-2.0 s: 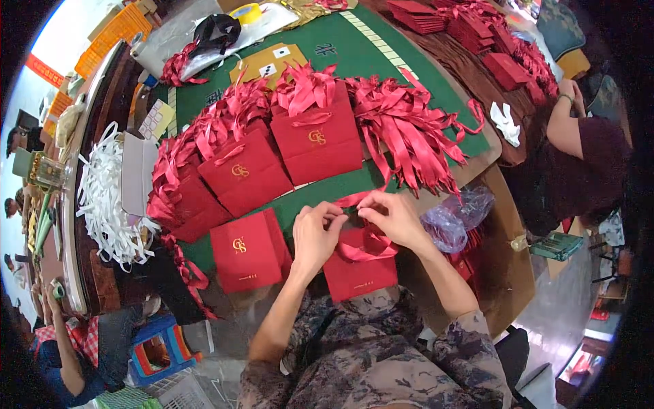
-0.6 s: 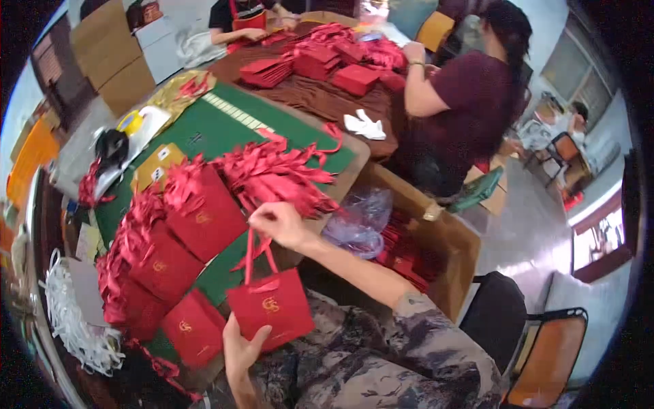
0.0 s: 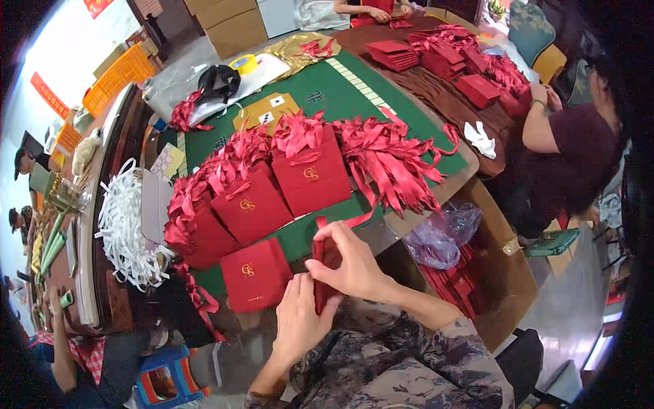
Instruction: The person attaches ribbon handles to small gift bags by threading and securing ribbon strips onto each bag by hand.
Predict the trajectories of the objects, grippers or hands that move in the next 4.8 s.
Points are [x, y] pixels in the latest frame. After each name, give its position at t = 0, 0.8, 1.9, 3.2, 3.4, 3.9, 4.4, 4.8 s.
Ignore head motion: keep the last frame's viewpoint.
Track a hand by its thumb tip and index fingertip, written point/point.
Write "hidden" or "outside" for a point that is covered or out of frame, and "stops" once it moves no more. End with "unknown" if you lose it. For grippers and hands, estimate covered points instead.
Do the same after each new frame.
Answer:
red paper gift bag with gold logo: [325, 274] [339, 275] [344, 273] [341, 271] [340, 272] [343, 270] [337, 267] [325, 265]
red satin ribbon strip: [321, 230] [286, 246] [312, 239] [322, 232] [315, 232] [316, 233] [304, 224] [308, 227]
red satin ribbon strip: [358, 217] [321, 234] [347, 249] [355, 255] [343, 247] [345, 241] [350, 235] [343, 243]
left hand: [327, 295]/[315, 276] [336, 271]/[324, 248] [337, 259]/[334, 249] [343, 256]/[345, 251] [342, 252]/[337, 248] [340, 252]/[334, 248] [330, 239]/[323, 232] [333, 254]/[333, 249]
right hand: [312, 264]/[318, 237] [339, 231]/[337, 223] [350, 254]/[353, 250] [349, 246]/[352, 246] [339, 244]/[344, 245] [348, 219]/[350, 219] [371, 218]/[380, 217] [354, 265]/[356, 260]

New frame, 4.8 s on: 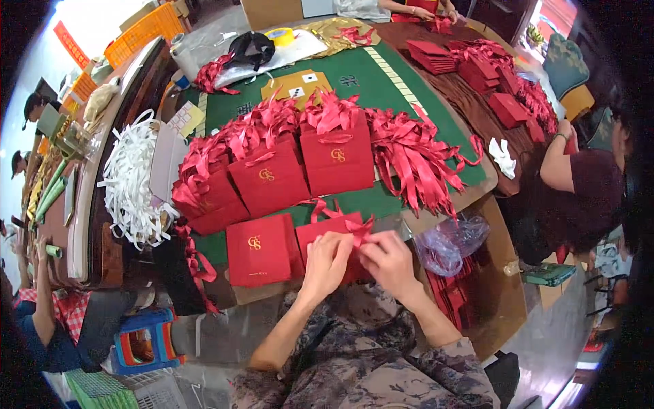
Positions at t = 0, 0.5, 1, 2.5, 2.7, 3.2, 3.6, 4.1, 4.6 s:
red paper gift bag with gold logo: [335, 248] [335, 248] [336, 251] [356, 246] [353, 249] [352, 256] stops
red satin ribbon strip: [325, 209] [325, 209] [323, 208] [326, 215] [329, 216] [340, 220] [337, 218] [335, 225] [332, 221]
red satin ribbon strip: [358, 231] [353, 242] [340, 241] [364, 232] [365, 234] [365, 275] [368, 274] [365, 278] [354, 267]
left hand: [345, 240]/[346, 235] [334, 252]/[336, 253] [309, 237]/[306, 225] [322, 243]/[322, 241] [323, 243]/[321, 240] [336, 246]/[339, 243] [334, 245]/[339, 242] [338, 248]/[346, 240] [334, 240]/[337, 236]
right hand: [365, 254]/[368, 250] [358, 255]/[357, 243] [336, 241]/[336, 234] [331, 247]/[339, 243] [333, 246]/[340, 242] [347, 239]/[354, 235] [350, 234]/[347, 230] [350, 240]/[351, 241] [347, 215]/[349, 217]

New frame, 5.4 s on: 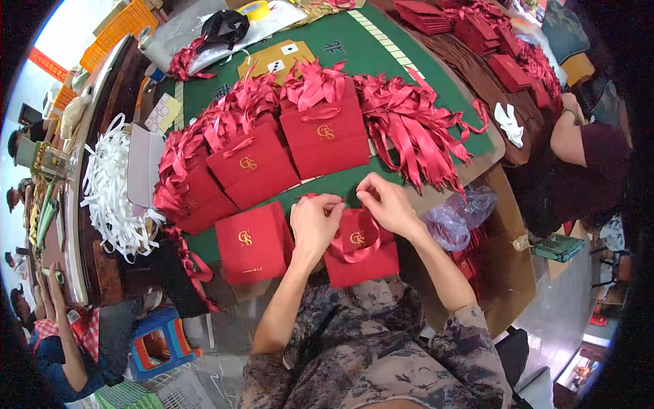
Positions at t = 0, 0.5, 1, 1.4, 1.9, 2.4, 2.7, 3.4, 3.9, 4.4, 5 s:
red paper gift bag with gold logo: [360, 245] [357, 240] [355, 234] [365, 251] [341, 221] [337, 147] [333, 149] stops
red paper gift bag with gold logo: [250, 244] [250, 244] [250, 244] [250, 244] [250, 244] [250, 244] [253, 244] [308, 242] [338, 230] stops
red satin ribbon strip: [322, 198] [319, 194] [340, 192] [357, 205] hidden hidden hidden hidden hidden hidden hidden
red satin ribbon strip: [358, 255] [355, 252] [354, 240] [377, 183] [336, 157] [329, 104] [328, 102] hidden hidden hidden hidden
red satin ribbon strip: hidden hidden hidden hidden hidden hidden hidden hidden [405, 193] [379, 239] [381, 235]
left hand: [342, 207]/[335, 197] [344, 203]/[341, 200] [336, 209]/[327, 193] [341, 249]/[334, 229] [317, 220]/[309, 197] [254, 228]/[230, 213] [247, 255]/[218, 246] [278, 250]/[266, 246] [309, 236]/[294, 228] [367, 234]/[370, 229] [376, 240]/[375, 236]
right hand: [360, 194]/[365, 192] [354, 197]/[354, 195] [366, 189]/[368, 189] [377, 159]/[377, 161] [382, 178]/[376, 170] [364, 133]/[364, 127] [365, 141]/[378, 122] [396, 176]/[401, 163] [398, 217]/[400, 210] [388, 260]/[386, 254] [383, 226]/[378, 217]

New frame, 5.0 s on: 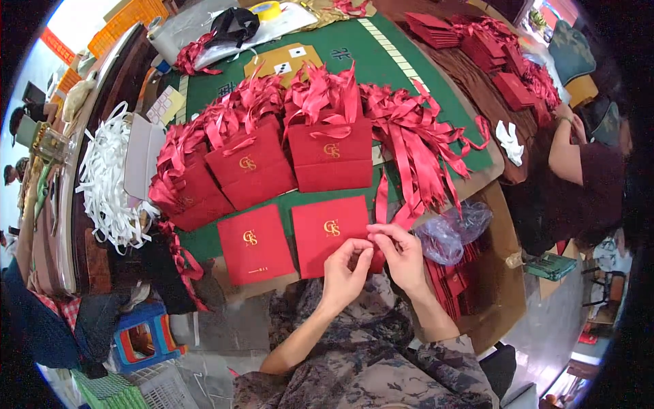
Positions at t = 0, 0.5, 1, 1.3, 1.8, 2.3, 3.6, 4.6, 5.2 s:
red paper gift bag with gold logo: [333, 236] [336, 239] [340, 242] [343, 245] [346, 250] [340, 260] [337, 248] [329, 242] [329, 242]
red satin ribbon strip: [374, 245] [359, 214] [358, 221] [357, 222] [354, 226] [377, 251] [356, 234] [358, 249] [345, 244]
left hand: [368, 250]/[368, 246] [334, 218]/[327, 200] [336, 220]/[335, 211] [338, 225]/[338, 220] [343, 232]/[343, 228] [349, 241]/[349, 238] [340, 220]/[327, 216] [346, 250]/[343, 245] [349, 253]/[345, 249]
right hand: [377, 236]/[372, 227] [363, 216]/[365, 212] [355, 221]/[363, 219] [353, 225]/[362, 225] [353, 232]/[364, 229] [362, 224]/[373, 219] [367, 254]/[376, 245] [381, 255]/[384, 249] [354, 262]/[354, 252]

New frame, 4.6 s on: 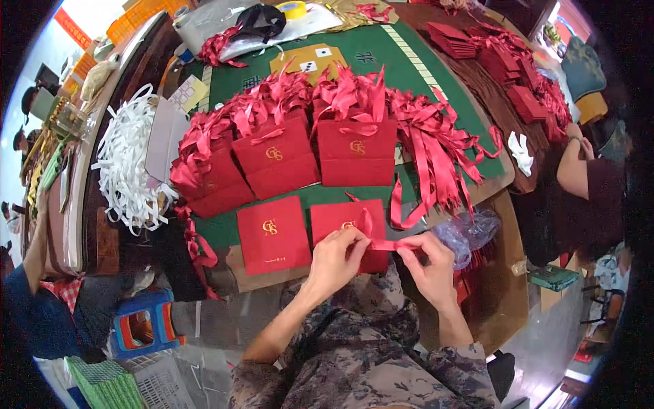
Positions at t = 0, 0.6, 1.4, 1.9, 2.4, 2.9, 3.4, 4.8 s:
red paper gift bag with gold logo: [349, 235] [349, 235] [351, 240] [350, 240] [363, 237] [357, 241] stops
red satin ribbon strip: [378, 243] [366, 237] [353, 243] [351, 245] [348, 224] [342, 224] [352, 260] [361, 253]
left hand: [366, 244]/[363, 239] [369, 246]/[366, 243] [324, 220]/[325, 209] [324, 223]/[325, 218] [326, 224]/[327, 220] [332, 229]/[333, 220] [342, 233]/[344, 229] [353, 203]/[348, 199]
right hand: [401, 250]/[403, 245] [374, 255]/[374, 246] [349, 226]/[351, 219] [343, 229]/[348, 224] [338, 230]/[346, 227] [349, 227]/[355, 221] [351, 225]/[355, 221] [371, 201]/[372, 194]

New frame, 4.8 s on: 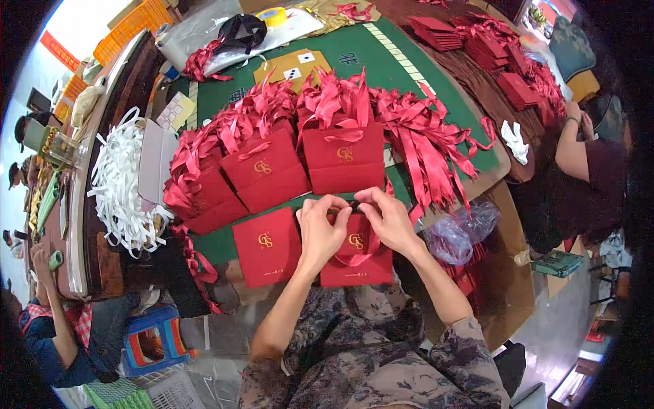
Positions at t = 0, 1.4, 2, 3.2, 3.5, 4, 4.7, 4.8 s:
red paper gift bag with gold logo: [356, 248] [365, 264] [347, 268] [353, 250] [354, 252] [356, 252] stops
red satin ribbon strip: [357, 259] [388, 197] [357, 214] [330, 200] [329, 201] [331, 206] stops
red satin ribbon strip: [414, 215] [414, 215] hidden [396, 218] [389, 223] [399, 226] [409, 222] [411, 221]
left hand: [344, 209]/[339, 206] [352, 277]/[339, 238] [340, 287]/[322, 254] [357, 245]/[348, 215] [350, 237]/[344, 214] [352, 236]/[349, 224] stops
right hand: [363, 206]/[363, 199] [393, 173]/[388, 172] [377, 202]/[382, 188] [393, 191]/[398, 187] [384, 216]/[383, 210] [367, 233]/[372, 228] stops

